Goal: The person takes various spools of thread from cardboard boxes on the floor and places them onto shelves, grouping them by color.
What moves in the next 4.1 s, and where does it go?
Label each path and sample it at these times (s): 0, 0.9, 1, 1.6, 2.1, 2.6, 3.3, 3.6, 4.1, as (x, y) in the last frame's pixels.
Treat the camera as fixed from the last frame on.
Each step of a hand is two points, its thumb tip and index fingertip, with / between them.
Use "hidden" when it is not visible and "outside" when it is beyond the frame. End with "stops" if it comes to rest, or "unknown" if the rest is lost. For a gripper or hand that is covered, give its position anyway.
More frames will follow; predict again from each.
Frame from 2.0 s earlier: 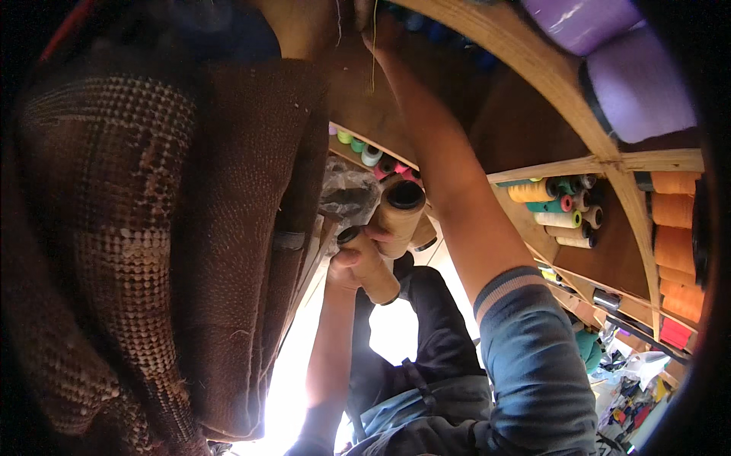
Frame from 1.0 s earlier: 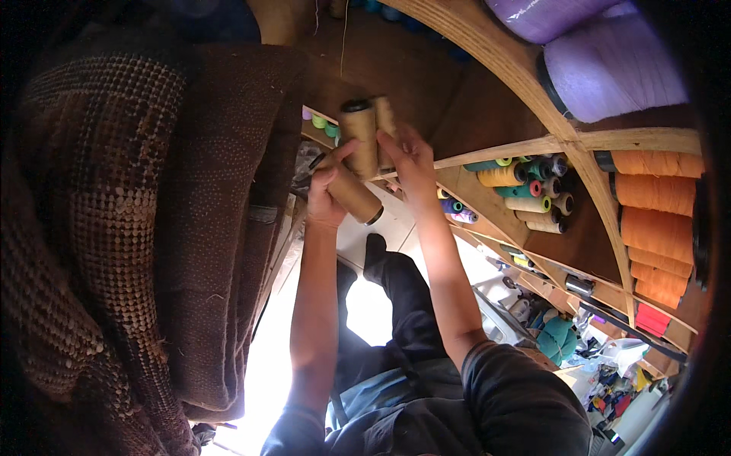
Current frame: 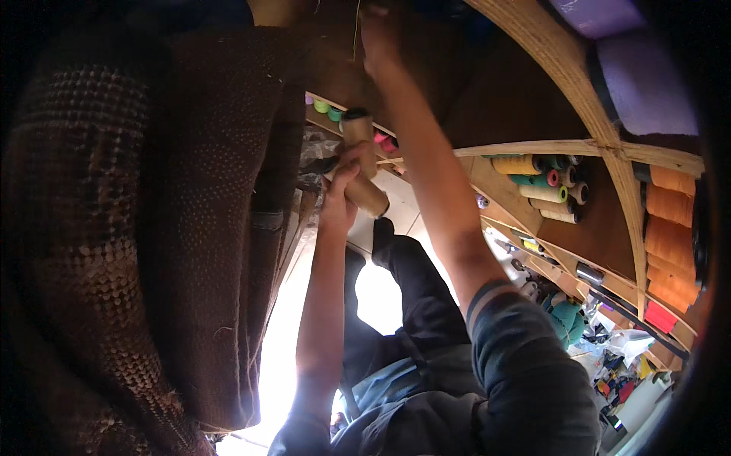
tan thread spool: (359, 142) (396, 34) (391, 10) hidden hidden hidden hidden hidden hidden
tan thread spool: (361, 192) (365, 184) (362, 188) (362, 157) (364, 136) (397, 46) hidden hidden hidden
left hand: (351, 170)/(361, 147) (345, 158)/(359, 124) (343, 162)/(357, 130) (322, 138)/(343, 120) (331, 112)/(351, 101) (376, 111)/(350, 85) (382, 135)/(374, 111) (387, 142)/(381, 116) (348, 223)/(404, 210)
right hand: (356, 16)/(363, 12) (379, 31)/(407, 21) (379, 8)/outside (380, 28)/(391, 19) (359, 153)/(366, 123) (380, 49)/(401, 41) outside (402, 8)/(417, 2) (367, 240)/(376, 205)

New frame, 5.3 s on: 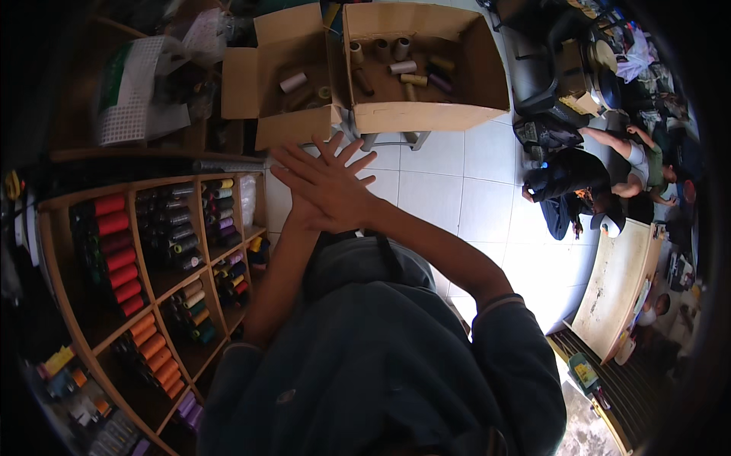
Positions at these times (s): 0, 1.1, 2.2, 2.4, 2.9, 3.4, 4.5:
thick tan thread spool: (299, 100) hidden (347, 63) (398, 64) (425, 72) (330, 6) (111, 201)
light brown thread spool with black core: (363, 81) (363, 81) (394, 77) (417, 65) (430, 56) outside (113, 166)
left hand: (292, 146)/(338, 128) (318, 94)/(316, 88) (358, 71)/(347, 61) (404, 79)/(401, 69) (433, 80)/(433, 82) (338, 9)/outside (89, 180)/(101, 172)
right hand: (301, 221)/(281, 164) (388, 112)/(392, 114) (386, 85)/(385, 75) (415, 64)/(417, 71) (424, 72)/(417, 80) (367, 44)/(351, 58) (321, 15)/(317, 19)

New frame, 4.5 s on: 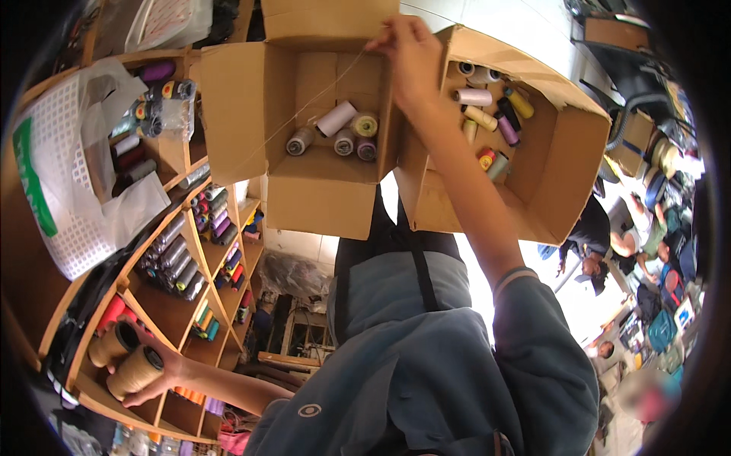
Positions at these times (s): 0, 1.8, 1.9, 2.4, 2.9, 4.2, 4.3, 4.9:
thick tan thread spool: (136, 373) (439, 155) (439, 156) (444, 159) (438, 161) (320, 370) (314, 381) (312, 402)
light brown thread spool with black core: (113, 344) (430, 128) (430, 129) (433, 132) (428, 134) (318, 350) (306, 365) (294, 394)
cream thread spool with lime core: (468, 133) (468, 133) (468, 133) (468, 133) (468, 133) (341, 314) (319, 335) (287, 373)
light grey thread spool: (488, 75) (488, 75) (488, 75) (490, 81) (479, 140) (357, 375) (331, 389) (277, 401)
left hand: (123, 403)/(108, 360) (462, 149)/(439, 148) (462, 149)/(439, 149) (470, 153)/(438, 154) (464, 153)/(439, 154) (303, 378)/(328, 352) (302, 390)/(317, 366) (313, 406)/(301, 402)
right hand: (395, 19)/(384, 23) (474, 105)/(482, 90) (475, 101)/(485, 84) (478, 89)/(490, 74) (468, 133)/(467, 118) (369, 348)/(341, 328) (342, 367)/(318, 351) (262, 389)/(266, 382)

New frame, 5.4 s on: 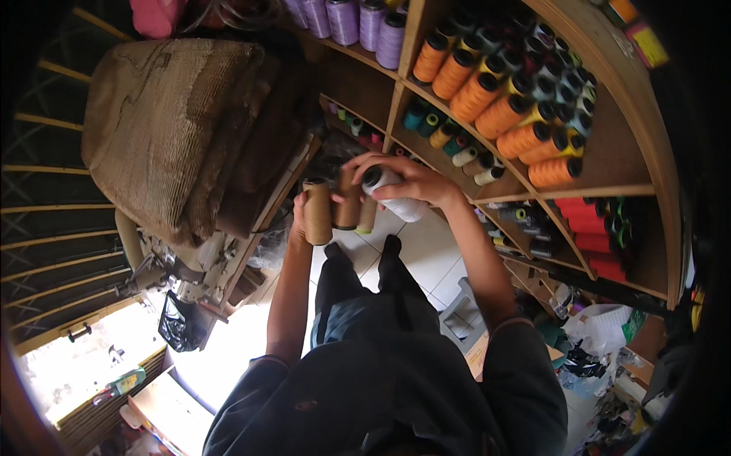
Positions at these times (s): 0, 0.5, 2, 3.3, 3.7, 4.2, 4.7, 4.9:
thick tan thread spool: (318, 212) (332, 171) hidden hidden hidden hidden hidden hidden
light brown thread spool with black core: (348, 198) (354, 170) (350, 138) (341, 146) (340, 142) (338, 133) (338, 124) (345, 107)
cream thread spool with lime core: (368, 211) (373, 183) (369, 150) (361, 158) (360, 153) (358, 144) (369, 151) (360, 144)
light grey thread spool: (394, 194) (350, 139) hidden hidden hidden (400, 65) stops
left hand: (296, 193)/(338, 195) (317, 139)/(340, 138) (327, 133)/(349, 140) (316, 139)/(336, 148) (314, 136)/(334, 145) (323, 131)/(337, 143) (297, 140)/(334, 119) (326, 138)/(336, 116)
right hand: (375, 198)/(358, 184) (332, 146)/(331, 135) (382, 45)/(396, 42) (404, 53)/(425, 52) (395, 51)/(411, 48) (344, 106)/(344, 100) (345, 97)/(344, 99) (367, 88)/(359, 90)

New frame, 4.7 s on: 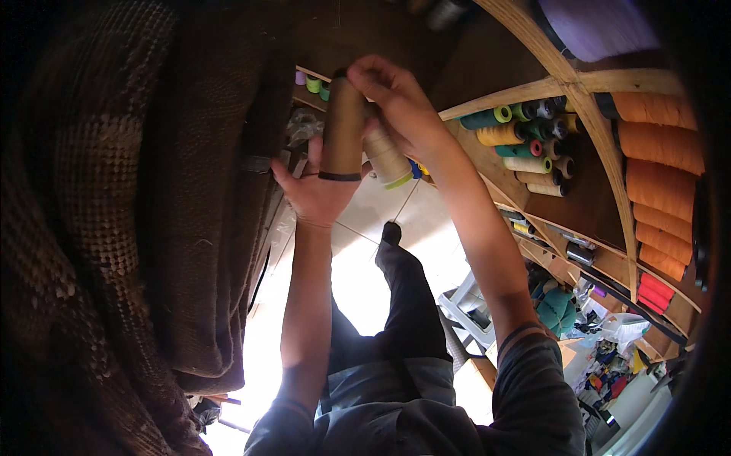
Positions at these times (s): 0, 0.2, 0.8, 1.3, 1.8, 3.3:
light brown thread spool with black core: (343, 128) (347, 85) hidden hidden hidden hidden
cream thread spool with lime core: (385, 153) (371, 144) (341, 176) (347, 147) (334, 77) hidden
left hand: (262, 165)/(327, 112) (326, 165)/(330, 107) (336, 195)/(320, 145) (347, 165)/(340, 125) (342, 118)/(357, 116) (349, 181)/(383, 163)
right hand: (354, 71)/(348, 72) (391, 48)/(372, 51) outside outside (342, 76)/(341, 49) (361, 205)/(381, 161)

